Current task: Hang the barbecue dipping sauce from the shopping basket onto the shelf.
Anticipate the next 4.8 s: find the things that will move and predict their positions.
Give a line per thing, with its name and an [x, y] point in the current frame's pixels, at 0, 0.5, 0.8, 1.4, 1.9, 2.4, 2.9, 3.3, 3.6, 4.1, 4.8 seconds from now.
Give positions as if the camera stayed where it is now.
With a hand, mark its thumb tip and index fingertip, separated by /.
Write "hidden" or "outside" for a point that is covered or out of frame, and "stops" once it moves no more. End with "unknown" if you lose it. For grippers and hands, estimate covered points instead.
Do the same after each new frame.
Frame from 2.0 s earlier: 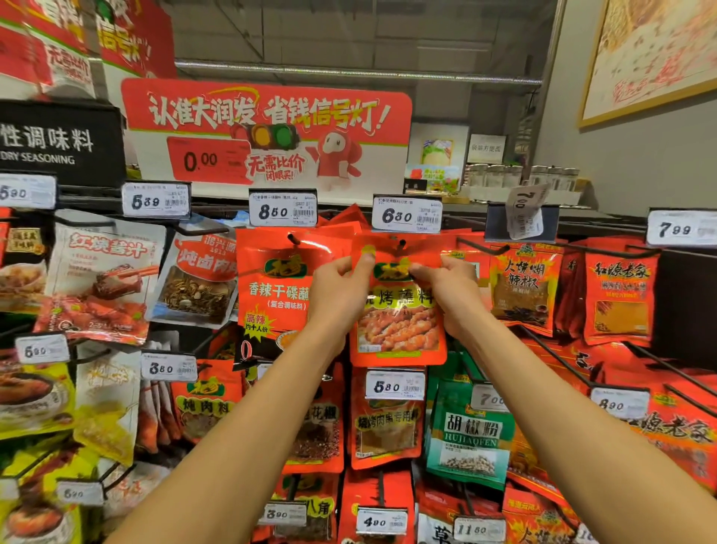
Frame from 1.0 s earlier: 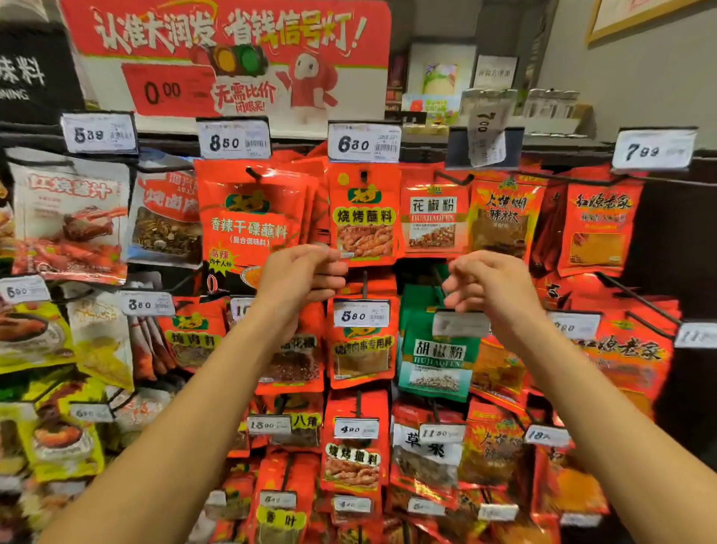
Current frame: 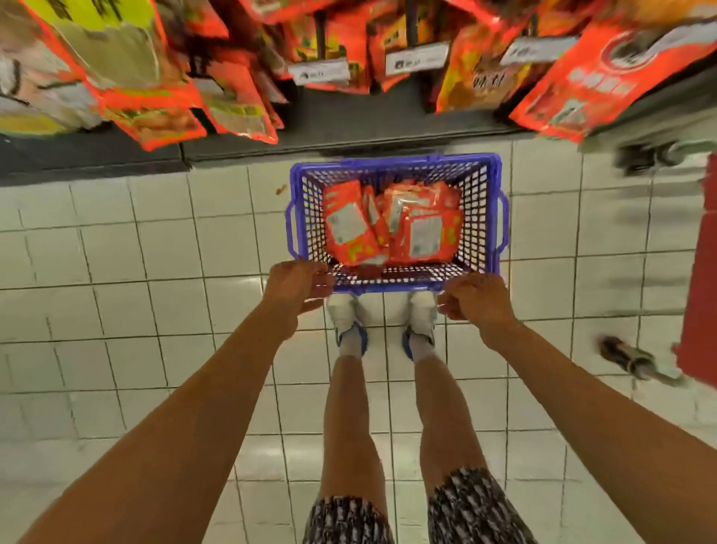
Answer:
orange barbecue dipping sauce packet: [351, 229] [351, 229] [339, 233] [323, 237] [315, 237] [310, 229] outside hidden hidden hidden hidden
orange barbecue dipping sauce packet: hidden hidden [343, 212] [349, 223] [352, 244] [354, 230] [360, 190] hidden hidden hidden hidden
left hand: [322, 268]/[329, 271] [334, 270]/[338, 274] [328, 280]/[328, 247] [315, 250]/[317, 253] [309, 248]/[310, 250] [321, 243]/[322, 237] [289, 129]/[291, 133] unknown
right hand: [452, 291]/[445, 293] [369, 251]/[378, 261] [366, 257]/[365, 263] [361, 253]/[357, 242] [375, 243]/[364, 238] [376, 205]/[373, 208] [404, 44]/[400, 52] unknown

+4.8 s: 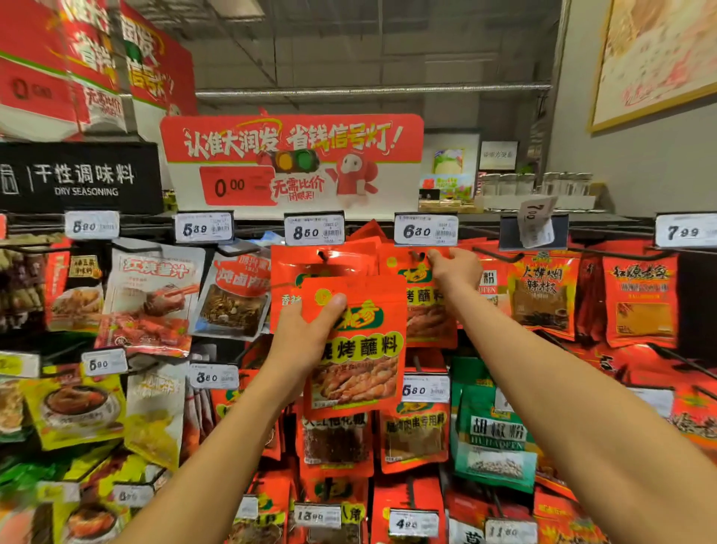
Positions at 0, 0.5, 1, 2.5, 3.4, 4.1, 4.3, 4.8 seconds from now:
orange barbecue dipping sauce packet: [356, 345] [416, 324] [420, 317] hidden hidden hidden hidden hidden
left hand: [341, 295]/[344, 303] [397, 266]/[401, 279] [402, 259]/[403, 276] outside outside outside outside outside
right hand: [430, 247]/[432, 261] [453, 258]/[430, 262] [436, 261]/[437, 267] outside outside outside outside outside

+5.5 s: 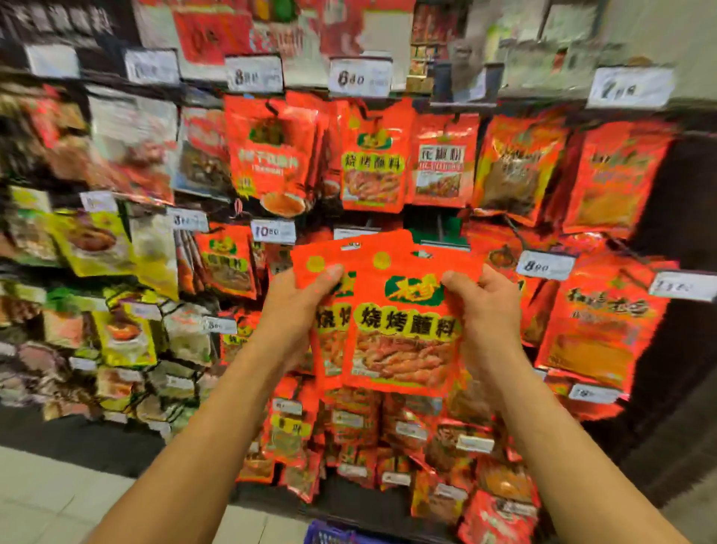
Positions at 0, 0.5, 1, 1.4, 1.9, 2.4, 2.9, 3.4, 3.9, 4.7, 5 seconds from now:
orange barbecue dipping sauce packet: [334, 314] [277, 228] [273, 218] [284, 215] [285, 214] [284, 216] [287, 211] [355, 169] [362, 168] [376, 156] [373, 170]
orange barbecue dipping sauce packet: [409, 323] [400, 220] [371, 170] [370, 168] [370, 163] [368, 170] [376, 158] hidden hidden hidden hidden
left hand: [340, 275]/[346, 269] [251, 173]/[252, 171] [248, 161]/[253, 169] [260, 158]/[266, 163] [260, 158]/[266, 163] [259, 163]/[265, 169] [256, 149]/[268, 157] [340, 112]/[343, 127] [349, 110]/[350, 118] [321, 154]/[334, 159] [320, 163]/[332, 169]
right hand: [440, 279]/[439, 275] [426, 158]/[423, 167] [384, 103]/[384, 123] [380, 101]/[383, 126] [378, 88]/[374, 105] [384, 105]/[387, 123] [392, 104]/[403, 119] [396, 103]/[384, 120] [383, 109]/[392, 130] [393, 121]/[406, 136] [439, 175]/[432, 179]

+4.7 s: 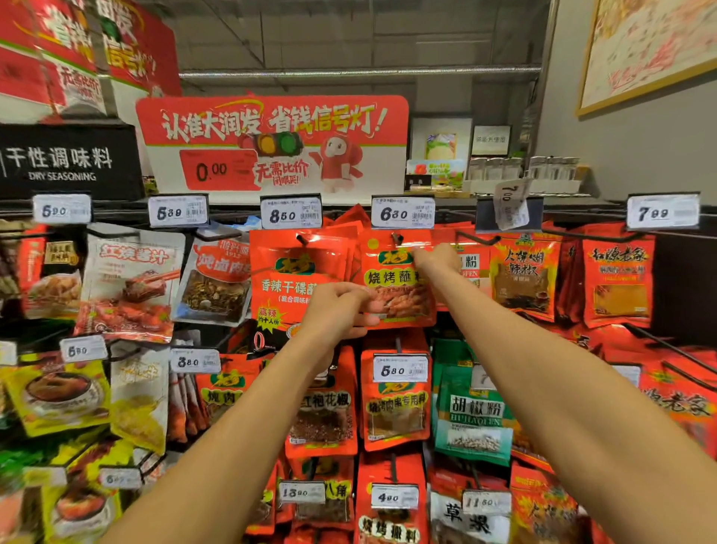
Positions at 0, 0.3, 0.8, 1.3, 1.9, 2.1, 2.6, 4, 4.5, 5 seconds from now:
orange barbecue dipping sauce packets: hidden hidden outside outside outside outside outside outside [378, 457] [342, 333]
orange barbecue dipping sauce packet: hidden hidden hidden hidden hidden hidden outside outside [515, 462] [433, 311]
left hand: [363, 293]/[377, 296] [367, 304]/[380, 309] outside outside outside outside outside outside [381, 457]/[372, 440] [324, 325]/[324, 313]
right hand: [413, 247]/[425, 258] [484, 303]/[477, 307] outside outside outside outside outside outside [516, 406]/[511, 400] [432, 246]/[434, 259]

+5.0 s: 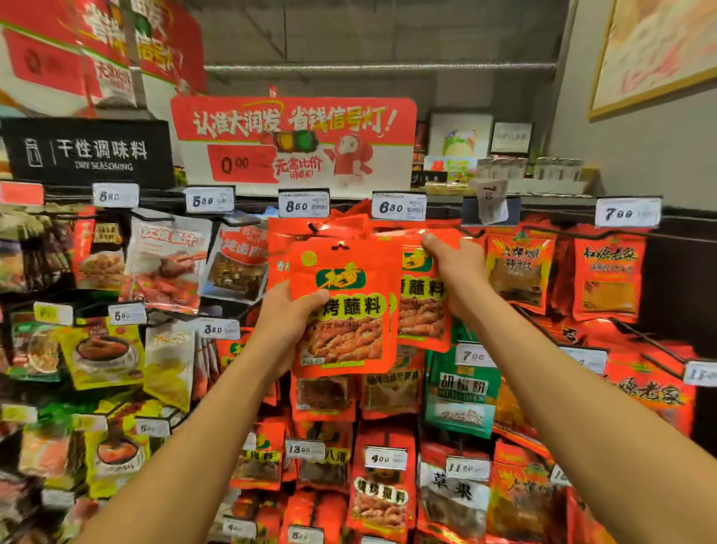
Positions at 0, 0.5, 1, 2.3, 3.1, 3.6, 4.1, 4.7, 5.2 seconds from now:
orange barbecue dipping sauce packets: [344, 307] [346, 296] [356, 297] [347, 293] [399, 286] [398, 279] [387, 271] stops
orange barbecue dipping sauce packet: [421, 290] [415, 281] [417, 269] [405, 272] hidden hidden hidden hidden hidden
left hand: [327, 297]/[327, 286] [329, 279]/[328, 268] [334, 279]/[335, 273] [332, 272]/[330, 265] [375, 250]/[384, 259] [357, 270]/[359, 260] [351, 276]/[359, 273] [413, 409]/[422, 413] outside
right hand: [422, 234]/[424, 246] [411, 234]/[412, 239] [409, 227]/[426, 242] [419, 229]/[419, 235] [409, 225]/[410, 232] [408, 224]/[410, 231] [444, 241]/[440, 249] [535, 460]/[533, 466] outside

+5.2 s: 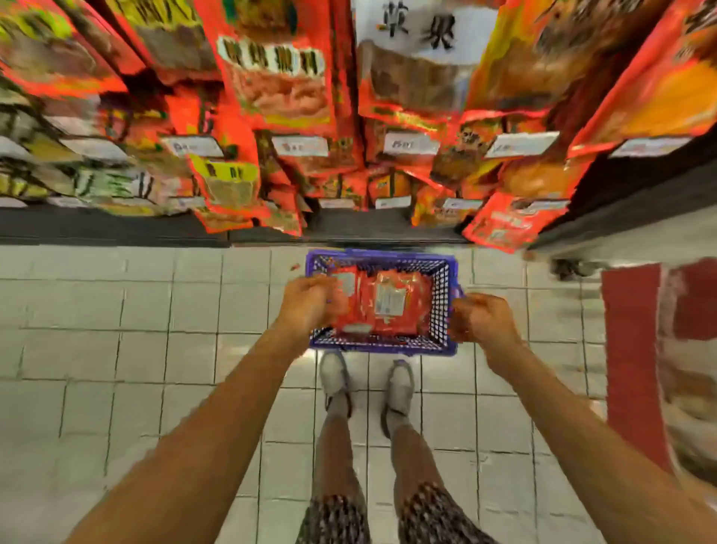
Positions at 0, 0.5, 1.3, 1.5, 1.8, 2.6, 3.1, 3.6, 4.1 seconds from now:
orange barbecue dipping sauce packet: [345, 290] [345, 290] [341, 297] [345, 302] [354, 311] [515, 19] hidden hidden hidden
orange barbecue dipping sauce packet: hidden hidden hidden hidden [337, 314] outside hidden hidden hidden
left hand: [333, 290]/[341, 291] [339, 332]/[343, 337] [334, 318]/[337, 313] [341, 319]/[345, 316] [352, 294]/[349, 300] outside unknown
right hand: [456, 310]/[451, 317] [404, 339]/[402, 346] [374, 324]/[373, 327] [362, 322]/[362, 295] [360, 309]/[360, 307] outside unknown

